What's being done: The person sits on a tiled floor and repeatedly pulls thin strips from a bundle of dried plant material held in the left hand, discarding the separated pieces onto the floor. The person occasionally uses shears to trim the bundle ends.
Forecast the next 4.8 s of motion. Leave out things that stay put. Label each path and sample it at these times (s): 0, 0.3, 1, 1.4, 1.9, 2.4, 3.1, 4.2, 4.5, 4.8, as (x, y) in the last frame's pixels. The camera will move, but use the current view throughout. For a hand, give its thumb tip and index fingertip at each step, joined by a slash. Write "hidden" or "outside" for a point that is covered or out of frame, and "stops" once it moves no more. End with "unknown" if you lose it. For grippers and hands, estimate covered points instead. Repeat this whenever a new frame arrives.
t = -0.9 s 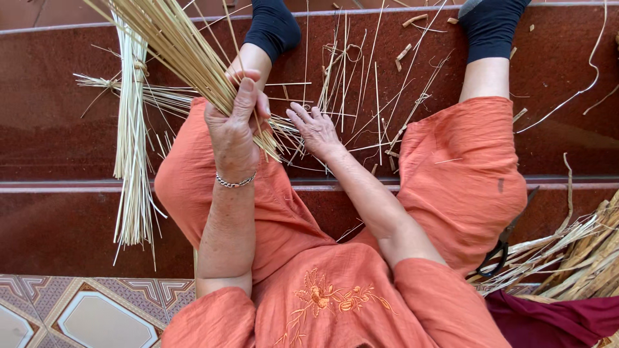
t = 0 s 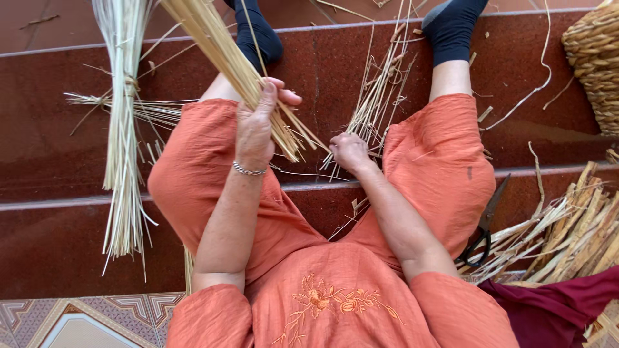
bundle of thin tan reeds: (230, 63) (239, 31) (400, 30) (431, 98) (438, 106) (467, 107) (480, 141) (470, 98) (503, 135) (488, 128)
loose bunch of thin pale strips: (372, 108) (384, 104) stops
left hand: (269, 83)/(281, 83) (291, 80)/(303, 73) (371, 117)/(372, 135) (376, 162)/(380, 184) (383, 178)/(384, 180) (379, 146)/(378, 144) (359, 171)/(362, 121) (381, 157)/(386, 164) (374, 168)/(374, 152) (375, 164)/(379, 148)
right hand: (329, 148)/(332, 146) (360, 109)/(320, 107) (425, 112)/(368, 93) (453, 122)/(425, 77) (445, 112)/(418, 109) (434, 117)/(420, 102) (454, 131)/(446, 130) (418, 148)/(418, 132) (448, 145)/(444, 128) (424, 141)/(412, 141)

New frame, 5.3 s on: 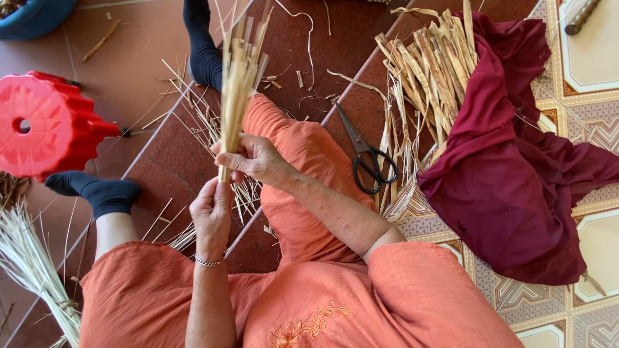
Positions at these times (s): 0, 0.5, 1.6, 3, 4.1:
bundle of thin tan reeds: (233, 111) (183, 134) (94, 176) (133, 163) (143, 146)
long flat dried plant strip: hidden (391, 122) (352, 82) (290, 173) (233, 84)
left hand: (225, 183)/(231, 178) (200, 196)/(208, 186) (154, 205)/(158, 200) (182, 205)/(184, 200) (196, 172)/(205, 165)
right hand: (221, 158)/(217, 155) (388, 127)/(396, 123) (360, 112)/(353, 97) (363, 199)/(355, 197) (314, 155)/(308, 153)

